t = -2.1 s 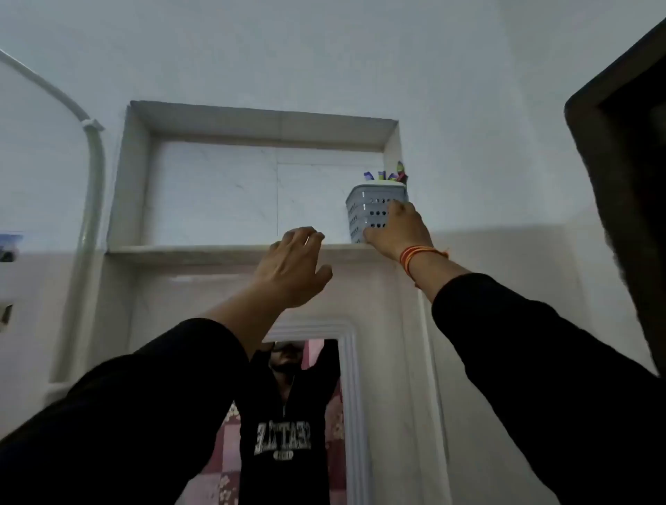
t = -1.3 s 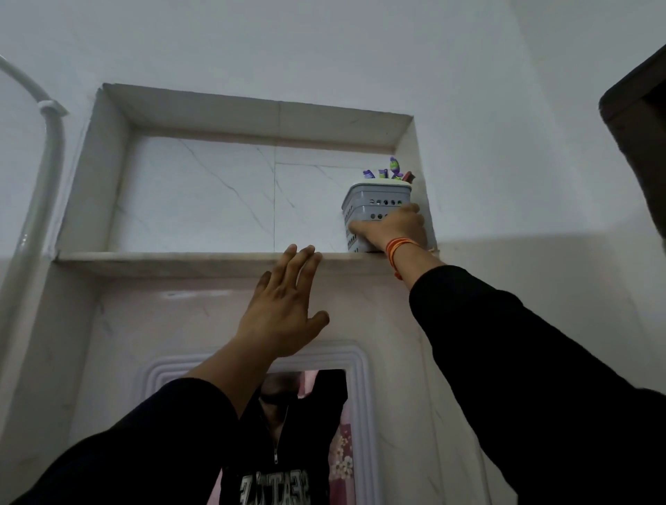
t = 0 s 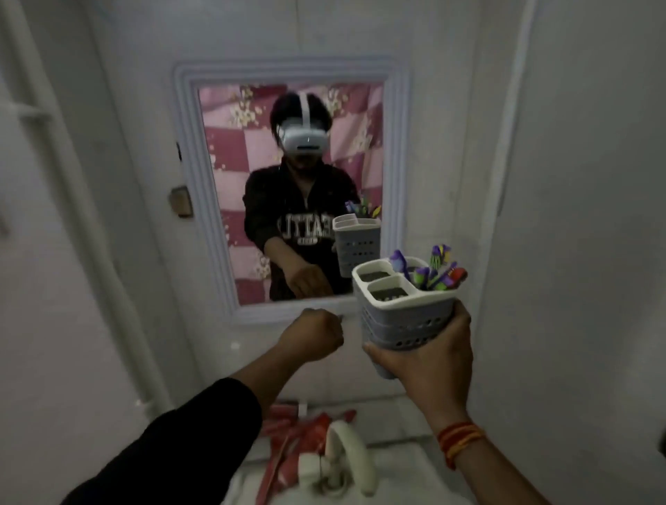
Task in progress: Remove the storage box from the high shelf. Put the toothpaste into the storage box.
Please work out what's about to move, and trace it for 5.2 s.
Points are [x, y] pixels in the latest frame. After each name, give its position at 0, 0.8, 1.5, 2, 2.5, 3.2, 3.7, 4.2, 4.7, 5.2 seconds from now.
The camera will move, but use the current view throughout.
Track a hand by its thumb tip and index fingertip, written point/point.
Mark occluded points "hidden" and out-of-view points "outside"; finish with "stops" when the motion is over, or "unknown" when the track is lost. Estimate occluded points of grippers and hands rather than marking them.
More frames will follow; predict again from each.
gray perforated storage box with toothbrushes: [406, 309] [402, 451] [401, 452] [402, 450] [400, 453] [399, 454] [403, 453] [401, 454] [403, 457] [405, 450]
small red toothpaste tube: hidden [348, 418] [402, 422] [407, 421] [407, 421] hidden hidden hidden hidden hidden
wide flattened red toothpaste tube: [306, 446] [306, 446] [306, 446] [306, 446] [321, 426] [402, 390] [400, 414] [408, 416] stops
left hand: [337, 336]/[334, 341] [347, 423]/[342, 409] [396, 415]/[399, 406] unknown
right hand: [362, 349]/[438, 299] outside/[422, 451] [395, 498]/[409, 464] [396, 487]/[412, 460] [394, 498]/[412, 454] [400, 490]/[412, 445] [404, 469]/[412, 441] [406, 469]/[413, 443] [394, 495]/[413, 443] [408, 473]/[411, 444]

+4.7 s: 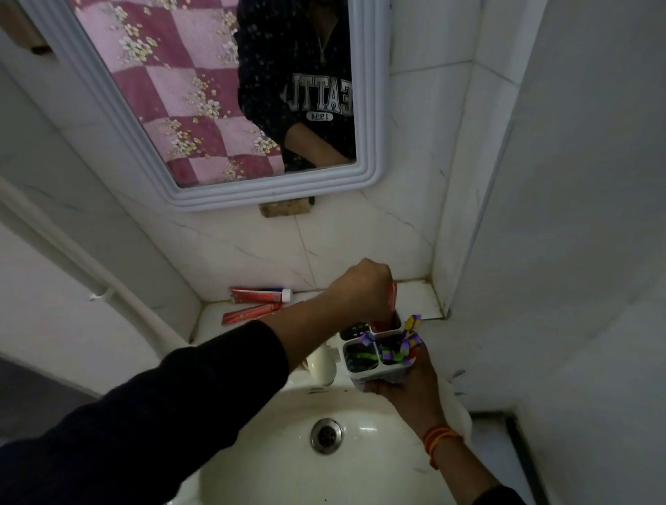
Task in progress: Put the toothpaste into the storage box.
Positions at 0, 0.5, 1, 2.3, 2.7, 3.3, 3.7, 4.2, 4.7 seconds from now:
red toothpaste tube: [289, 309] [289, 309] [292, 308] [364, 358] stops
slim red toothpaste tube: [250, 360] [250, 360] [250, 360] [250, 360] [256, 359] [280, 275] [356, 346] stops
slim red toothpaste tube: [251, 313] [251, 313] [251, 313] [251, 313] [251, 313] [251, 313] [251, 313] [265, 308] [276, 308]
left hand: [385, 309]/[377, 297] [344, 277]/[337, 284] [289, 313]/[294, 309] [299, 292]/[299, 295] [263, 359]/[257, 334] [291, 278]/[281, 260] [350, 332]/[353, 324] [260, 322]/[268, 301] [279, 313]/[278, 299]
right hand: [359, 384]/[391, 336] [369, 371]/[386, 338] [359, 376]/[381, 353] [355, 391]/[378, 345] [361, 387]/[384, 351] [357, 390]/[385, 359] [362, 387]/[388, 356] [363, 385]/[388, 360] [357, 385]/[384, 361]

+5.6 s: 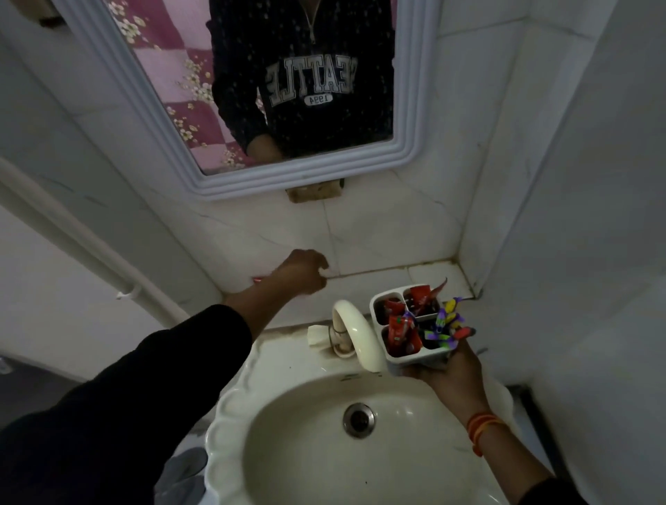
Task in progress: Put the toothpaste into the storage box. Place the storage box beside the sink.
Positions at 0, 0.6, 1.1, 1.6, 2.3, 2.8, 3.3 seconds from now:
gray perforated storage box with toothbrushes: [411, 329] [413, 329] [413, 332] [411, 333] [414, 329] [433, 275] [435, 270]
red and blue toothpaste tube with white cap: [281, 278] [310, 283] [384, 299] [393, 305] [392, 298] [422, 233] [422, 233]
left hand: [322, 280]/[322, 268] [317, 294]/[315, 272] [399, 309]/[382, 289] [410, 290]/[390, 289] [409, 257]/[380, 284] [409, 206]/[410, 224] [396, 215]/[387, 236]
right hand: [400, 363]/[423, 343] [403, 358]/[417, 334] [413, 354]/[423, 330] [398, 369]/[420, 326] [399, 373]/[424, 325] [439, 308]/[454, 275] [443, 298]/[465, 271]

